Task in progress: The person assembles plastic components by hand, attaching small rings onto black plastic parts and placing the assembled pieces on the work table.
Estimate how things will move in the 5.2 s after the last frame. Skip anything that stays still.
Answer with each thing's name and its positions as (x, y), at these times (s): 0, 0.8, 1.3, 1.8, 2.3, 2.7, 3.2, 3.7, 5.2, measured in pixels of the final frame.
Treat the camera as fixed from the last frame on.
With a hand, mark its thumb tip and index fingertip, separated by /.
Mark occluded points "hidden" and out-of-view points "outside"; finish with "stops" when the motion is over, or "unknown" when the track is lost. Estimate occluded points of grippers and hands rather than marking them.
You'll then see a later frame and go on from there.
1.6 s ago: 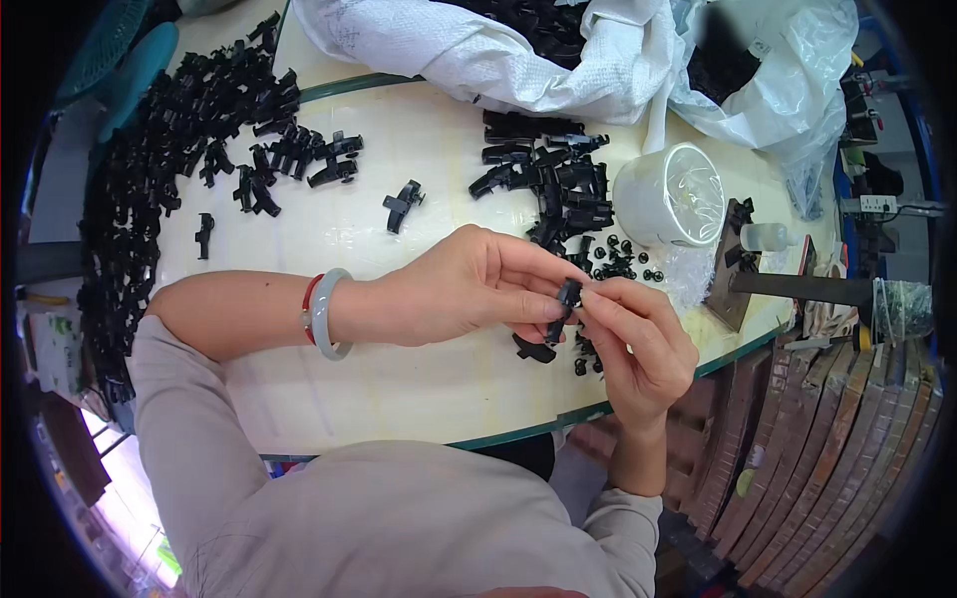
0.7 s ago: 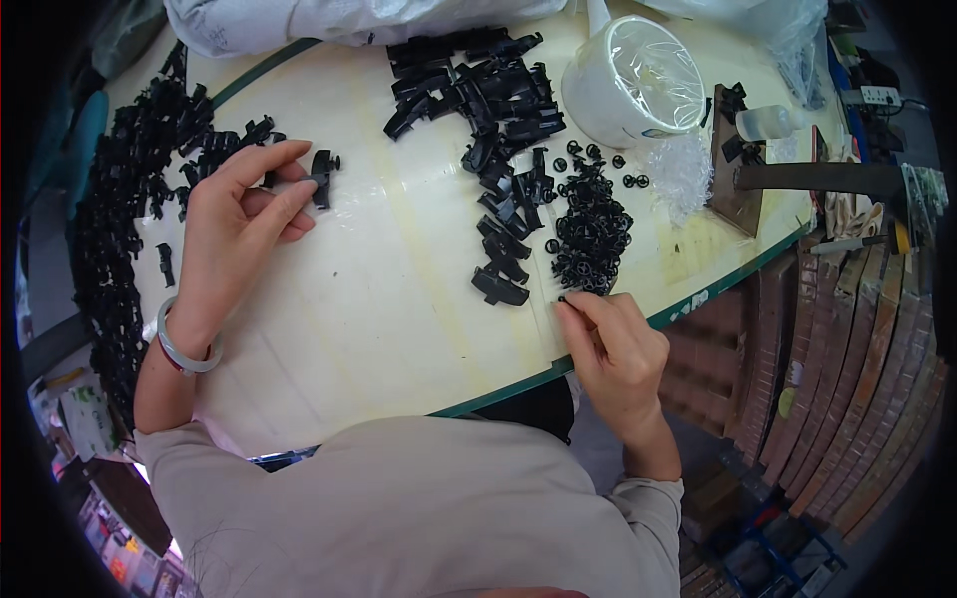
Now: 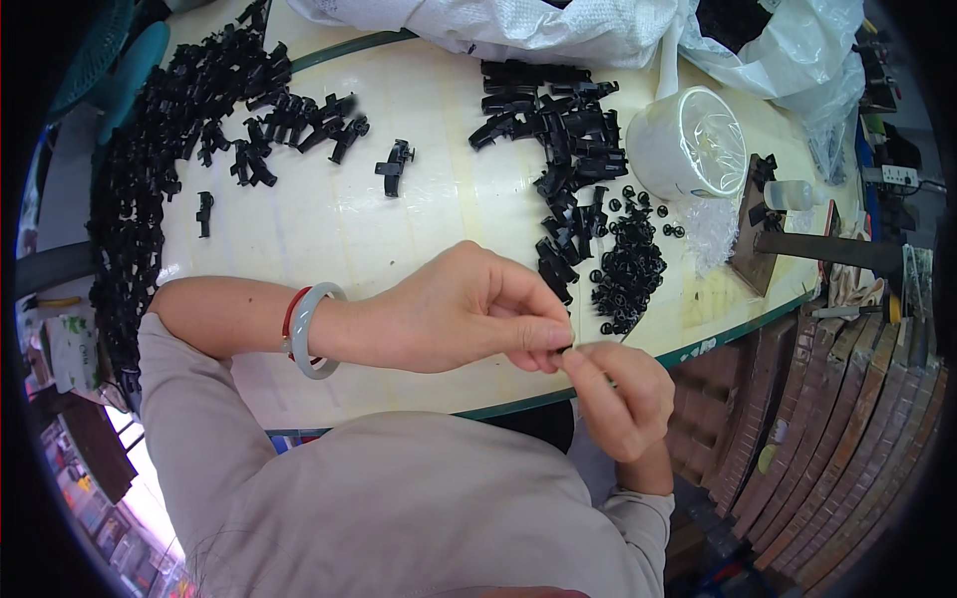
black plastic clip: (552, 309) (557, 312) (546, 328) (533, 303) (528, 263) (540, 271) (558, 240) (564, 269) (422, 191)
small black ring: (562, 350) (720, 202) (717, 141) (726, 188) (712, 149) (709, 153) (680, 240) (607, 268) (439, 179)
left hand: (556, 346)/(561, 350) (530, 340)/(558, 307) (508, 331)/(525, 321) (538, 332)/(535, 306) (549, 248)/(577, 242) (549, 297)/(577, 257) (552, 235)/(577, 246) (555, 271)/(583, 265) (416, 202)/(432, 172)
right hand: (566, 370)/(561, 360) (725, 217)/(736, 205) (726, 164)/(731, 154) (732, 204)/(736, 185) (726, 167)/(729, 153) (725, 171)/(725, 155) (675, 257)/(689, 237) (599, 284)/(617, 263) (620, 354)/(635, 333)

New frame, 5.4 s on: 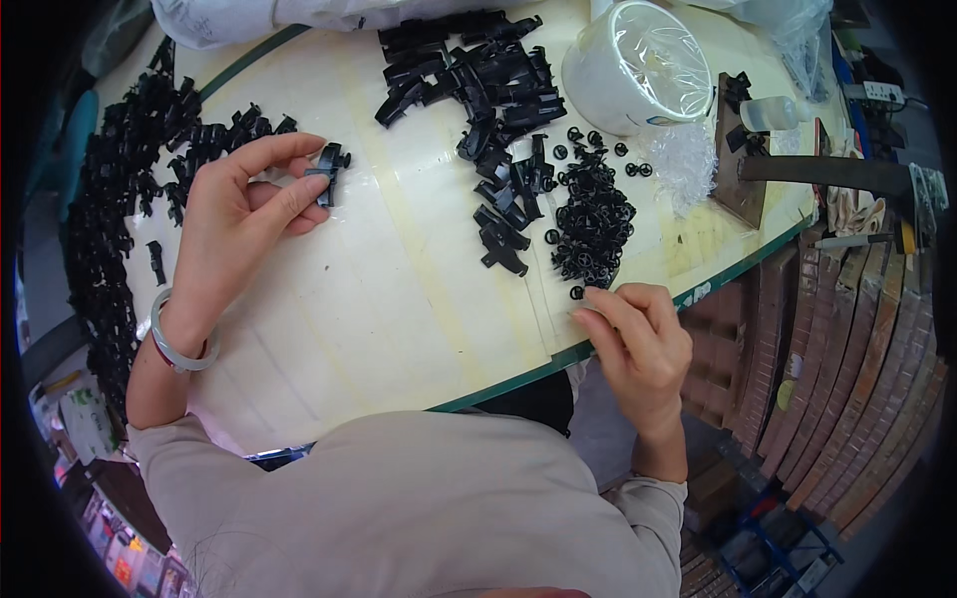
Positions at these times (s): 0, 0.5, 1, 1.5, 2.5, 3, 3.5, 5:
black plastic clip: (504, 259) (504, 259) (504, 259) (504, 259) (500, 274) (483, 270) (499, 270) (506, 234)
small black ring: (577, 293) (547, 307) (512, 306) (526, 313) (681, 92) (673, 74) (664, 71) (525, 216)
left hand: (315, 187)/(321, 150) (464, 348)/(480, 310) (500, 320)/(502, 319) (505, 327)/(505, 300) (490, 286)/(506, 268) (477, 282)/(506, 233) (485, 280)/(519, 251) (488, 237)/(522, 205)
right hand: (586, 315)/(595, 294) (541, 321)/(564, 311) (518, 327)/(524, 300) (550, 321)/(554, 303) (699, 114)/(693, 95) (693, 91)/(690, 72) (684, 83)/(680, 67) (536, 228)/(533, 205)

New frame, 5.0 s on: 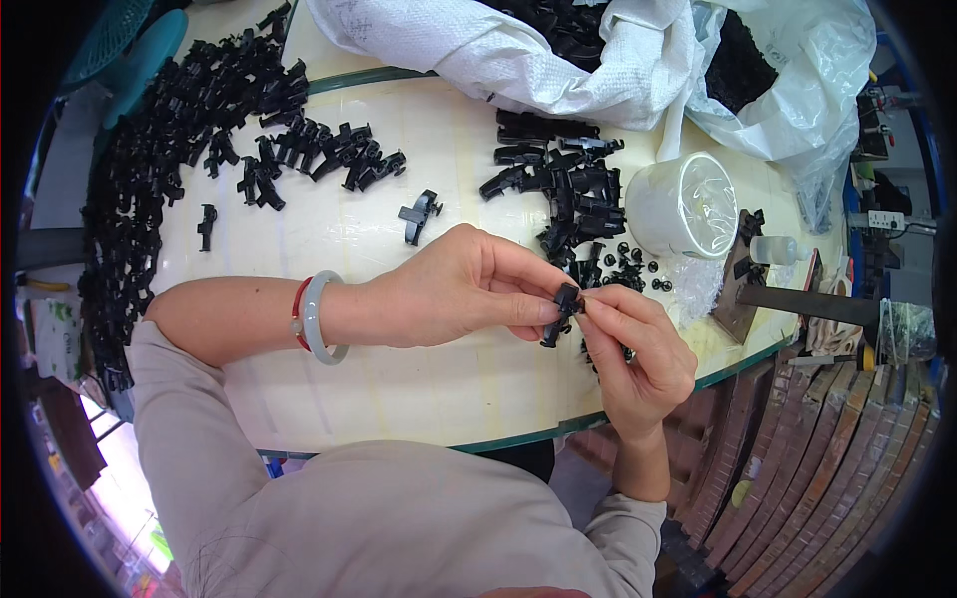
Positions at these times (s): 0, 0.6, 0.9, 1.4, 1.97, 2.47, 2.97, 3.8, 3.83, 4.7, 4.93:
black plastic clip: (419, 217) (367, 187) (344, 174) (334, 177) stops
black plastic clip: (561, 314) (482, 244) (385, 193) stops
black plastic clip: hidden (551, 310) (551, 310) (551, 310) (551, 310) (551, 310) (540, 322) (534, 338) (533, 338) (557, 319) (561, 315)
small black ring: (579, 303) (492, 231) (400, 183) stops
small black ring: hidden hidden hidden (582, 322) (574, 355) (553, 363) (716, 230) (722, 229) (725, 230) (704, 207) (705, 237)
left hand: (549, 314)/(576, 294) (472, 251)/(490, 224) (372, 195)/(381, 162) (463, 307)/(489, 283) (553, 363)/(563, 352) (549, 353)/(541, 362) (518, 329)/(535, 309) (531, 351)/(554, 324) (530, 352)/(554, 323) (550, 319)/(576, 306) (557, 318)/(585, 302)
right hand: (583, 315)/(592, 298) (666, 318)/(692, 292) (623, 374)/(641, 349) (594, 338)/(603, 330) (561, 364)/(604, 335) (562, 375)/(572, 357) (724, 247)/(731, 235) (725, 243)/(730, 228) (727, 245)/(733, 229) (717, 222)/(718, 212) (714, 252)/(716, 237)

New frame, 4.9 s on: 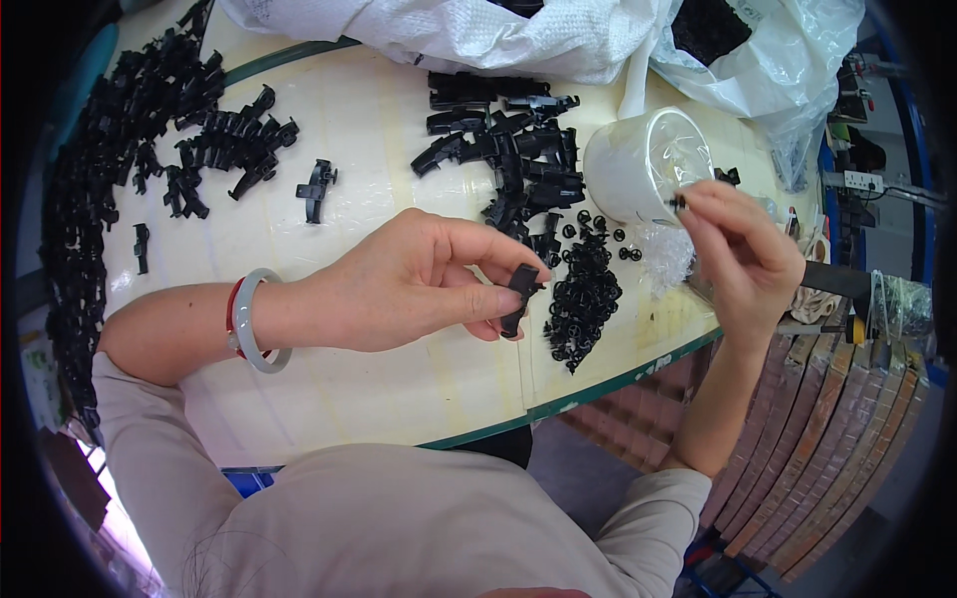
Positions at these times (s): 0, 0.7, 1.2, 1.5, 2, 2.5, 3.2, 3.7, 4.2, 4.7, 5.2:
small translucent squeeze bottle: (755, 212) (755, 212) (755, 212) (755, 212) (755, 212) (755, 212) (755, 212) (755, 212) (755, 212) (755, 212) (739, 192)
black plastic clip: (517, 299) (526, 286) (526, 288) (521, 285) (522, 275) (263, 258) (162, 308) (159, 290) (141, 258) (138, 269) (133, 287)
small black ring: (677, 202) (559, 277) (549, 275) (539, 273) (539, 262) (281, 242) (178, 291) (175, 273) (156, 238) hidden hidden
bunch of black plastic clips: (232, 149) (232, 149) (232, 149) (232, 149) (232, 149) (232, 149) (218, 155) (212, 87) (203, 42) (190, 40) (190, 40)
left hand: (511, 305)/(544, 282) (515, 290)/(545, 265) (516, 292)/(544, 266) (513, 290)/(537, 262) (509, 286)/(534, 253) (261, 267)/(261, 236) (162, 306)/(163, 285) (160, 291)/(161, 269) (149, 259)/(141, 242) (170, 295)/(148, 262) (727, 214)/(787, 170)
right hand: (688, 218)/(690, 203) (561, 294)/(577, 272) (553, 291)/(568, 268) (544, 294)/(555, 270) (544, 289)/(559, 254) (554, 329)/(557, 308) (243, 215)/(213, 112) (212, 125)/(230, 36) (212, 70)/outside (333, 445)/(316, 400) (575, 439)/(578, 424)

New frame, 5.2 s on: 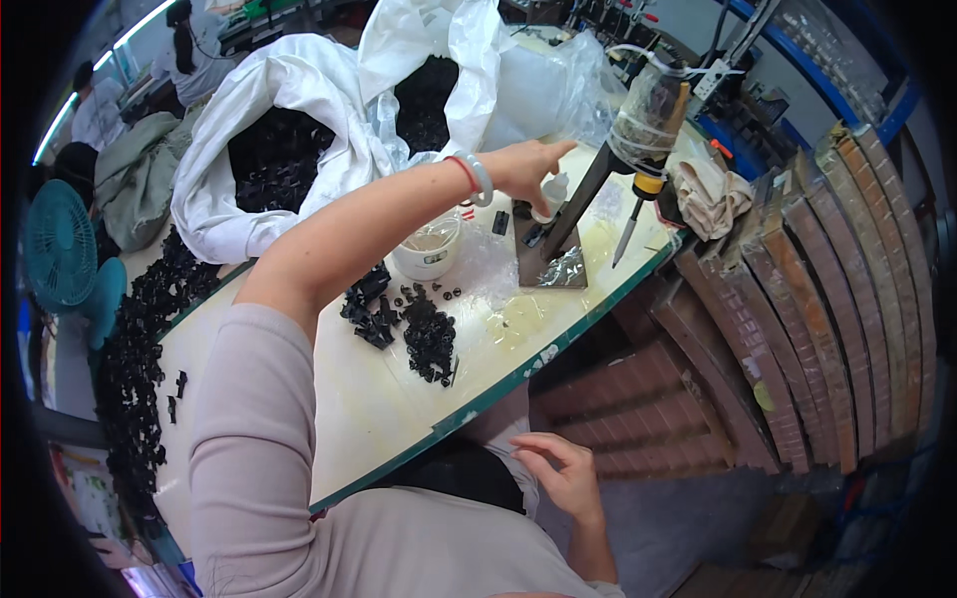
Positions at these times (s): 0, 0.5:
small translucent squeeze bottle: (550, 194) (556, 153)
left hand: (544, 217)/(572, 146) (555, 178)/(567, 96)
right hand: (525, 454)/(518, 439) (577, 382)/(561, 355)

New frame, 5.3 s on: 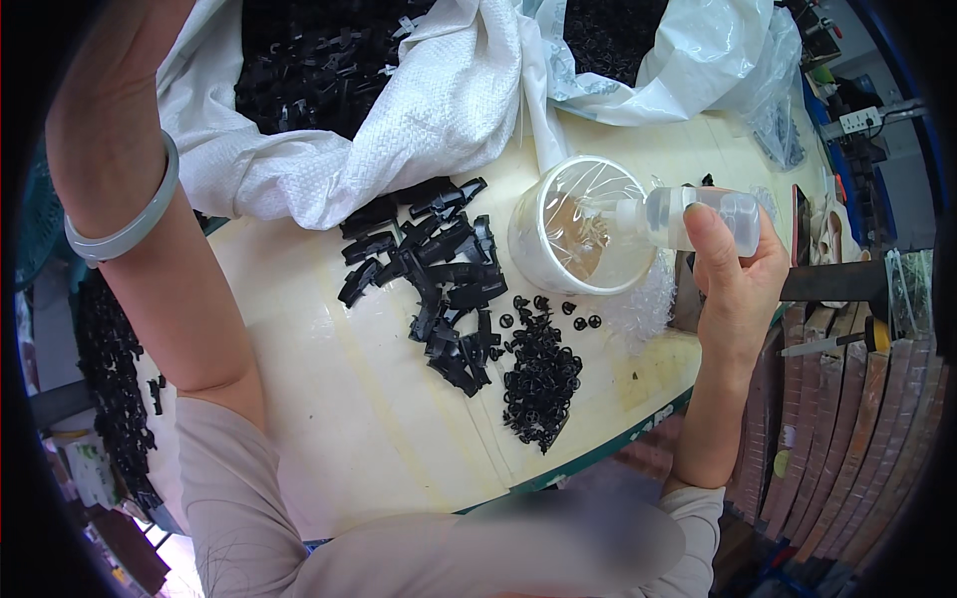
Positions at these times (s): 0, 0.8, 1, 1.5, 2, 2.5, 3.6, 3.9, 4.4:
small translucent squeeze bottle: (691, 220) (714, 245) (744, 277) (778, 235) (743, 217) (741, 229) stops
right hand: (685, 210)/(690, 205) (765, 250)/(703, 226) (766, 269)/(707, 236) (723, 312)/(649, 291) (677, 399)/(660, 402) (595, 403)/(606, 382) (578, 431)/(598, 428) (580, 422)/(594, 422) (578, 424)/(586, 417)

